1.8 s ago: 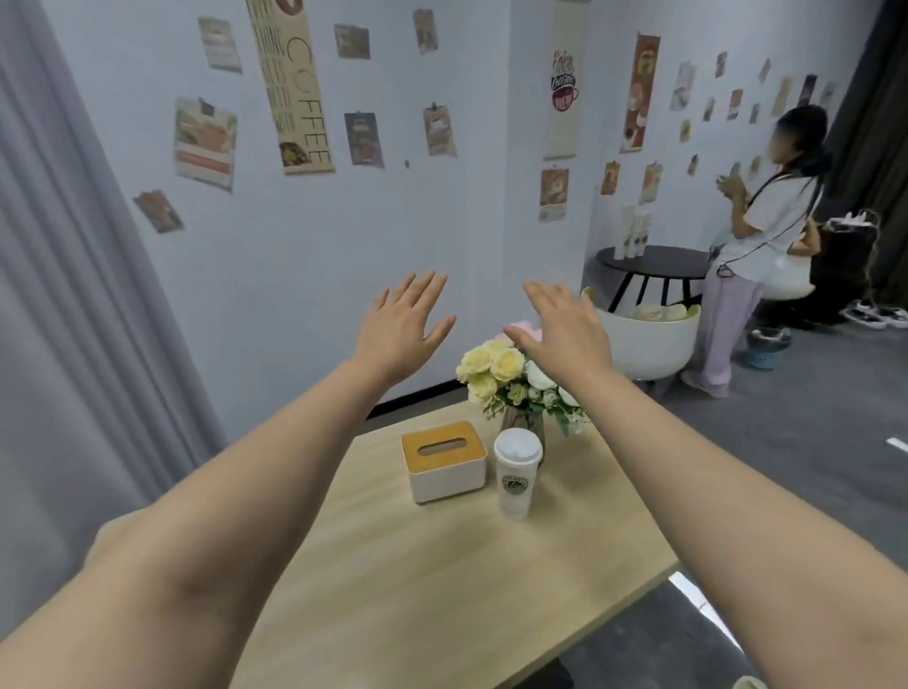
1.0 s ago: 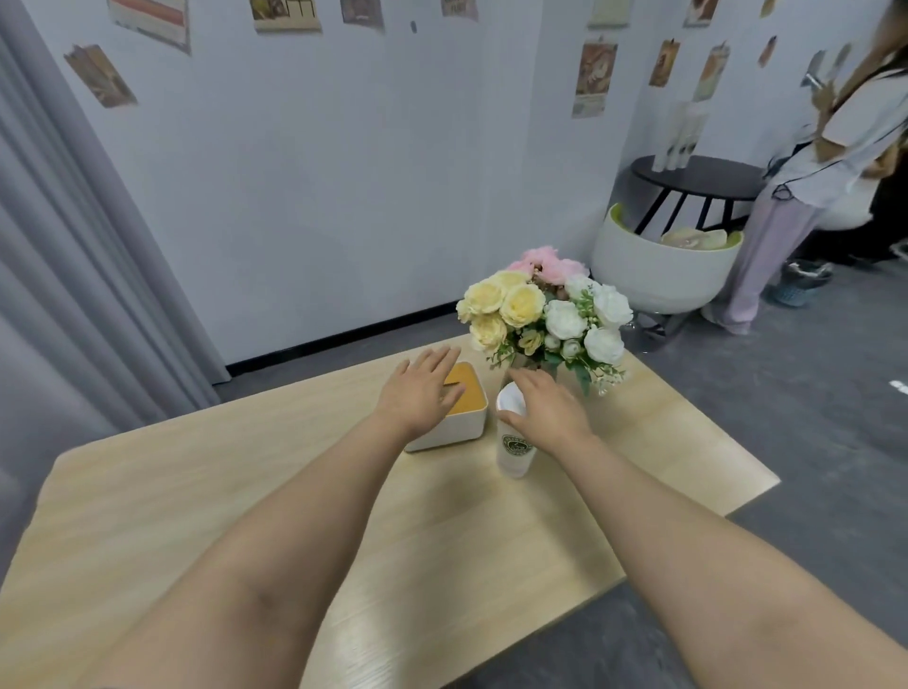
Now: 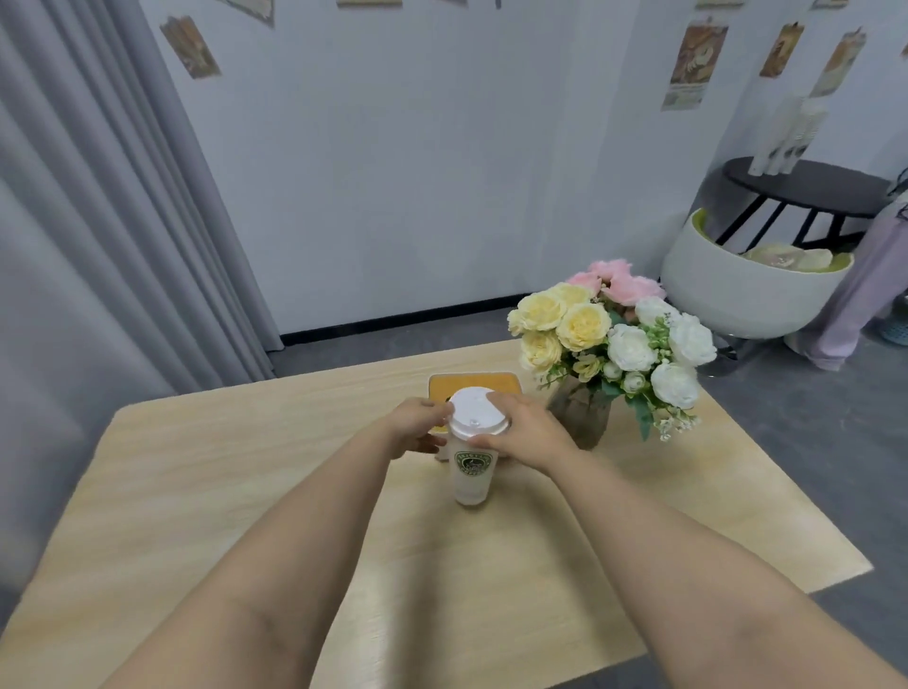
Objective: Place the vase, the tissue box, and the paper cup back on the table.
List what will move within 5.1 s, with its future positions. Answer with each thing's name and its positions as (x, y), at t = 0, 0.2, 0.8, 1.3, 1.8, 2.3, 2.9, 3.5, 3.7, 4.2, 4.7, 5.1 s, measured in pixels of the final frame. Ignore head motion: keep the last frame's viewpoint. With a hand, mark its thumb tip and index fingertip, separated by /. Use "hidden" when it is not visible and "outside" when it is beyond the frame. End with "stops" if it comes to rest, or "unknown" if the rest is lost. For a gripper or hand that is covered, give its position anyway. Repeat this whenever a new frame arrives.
white lidded paper cup: (474, 449) (386, 446) (126, 398) (102, 377) (107, 379) (107, 380) (100, 375) (106, 384) stops
left hand: (453, 405)/(449, 415) (361, 409)/(362, 419) (84, 384)/(93, 383) (68, 360)/(73, 363) (65, 361)/(70, 360) (59, 360)/(62, 362) (65, 369)/(54, 359) (253, 354)/(246, 329) (339, 371)/(334, 343) (494, 409)/(483, 379) (582, 408)/(562, 391) (591, 413)/(565, 384)
right hand: (468, 436)/(487, 391) (371, 437)/(393, 388) (86, 394)/(132, 342) (48, 367)/(89, 346) (66, 367)/(93, 343) (65, 369)/(91, 342) (112, 363)/(159, 332) (293, 353)/(328, 329) (362, 364)/(395, 343) (521, 426)/(554, 412) (577, 425)/(619, 409) (569, 420)/(597, 403)

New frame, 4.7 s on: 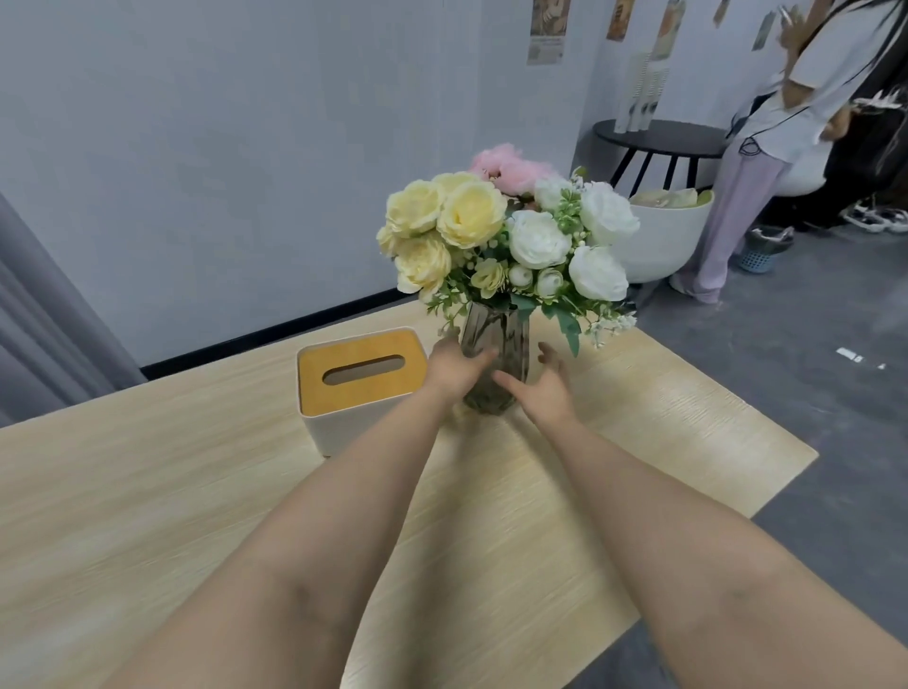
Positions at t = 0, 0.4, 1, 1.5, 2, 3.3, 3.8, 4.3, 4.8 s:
glass vase with flowers: (499, 296) (501, 292) (486, 206) (197, 182) outside outside stops
left hand: (497, 345)/(471, 334) (509, 350)/(473, 325) (505, 273)/(468, 255) (224, 259)/(187, 240) outside outside (79, 428)/(46, 390) (325, 402)/(293, 361) (320, 419)/(312, 376)
right hand: (496, 371)/(541, 343) (486, 367)/(515, 342) (486, 309)/(505, 280) (217, 288)/(257, 265) outside/(15, 384) outside (138, 415)/(161, 352) (373, 384)/(378, 346) (391, 387)/(401, 355)

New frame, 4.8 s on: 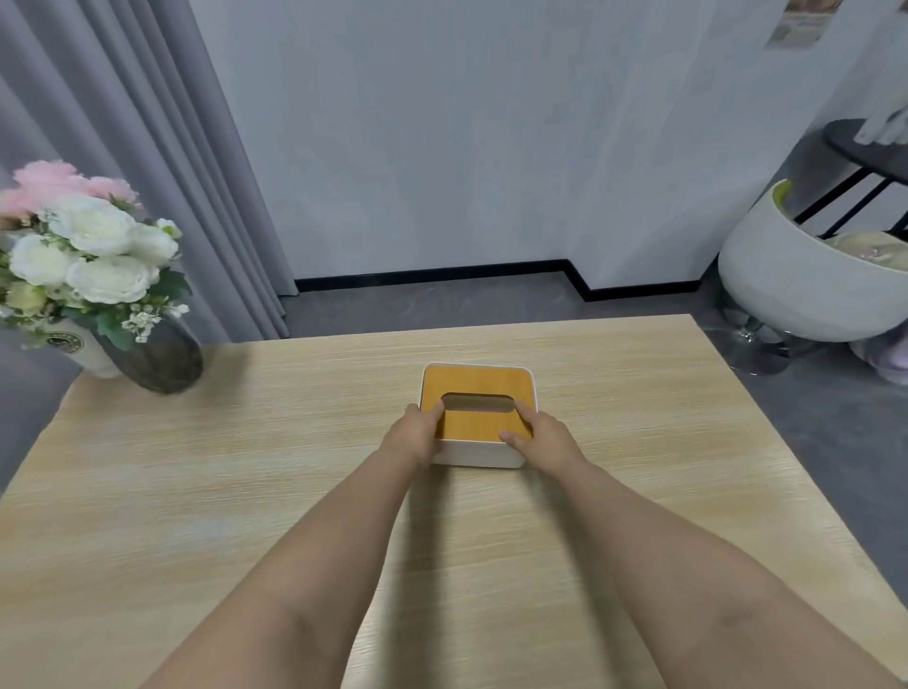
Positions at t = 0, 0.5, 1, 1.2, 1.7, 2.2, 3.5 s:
white tissue box with orange lid: (478, 413) (347, 404) (163, 436) (118, 445) (90, 453) (88, 455) (88, 448)
left hand: (435, 438)/(437, 393) (304, 442)/(294, 394) (102, 484)/(93, 435) (53, 496)/(45, 447) (23, 505)/(19, 460) (21, 503)/(14, 455) (25, 476)/outside
right hand: (500, 431)/(516, 397) (363, 418)/(382, 378) (172, 444)/(196, 399) (124, 452)/(151, 408) (86, 464)/(119, 416) (79, 465)/(111, 422) (74, 464)/(128, 417)

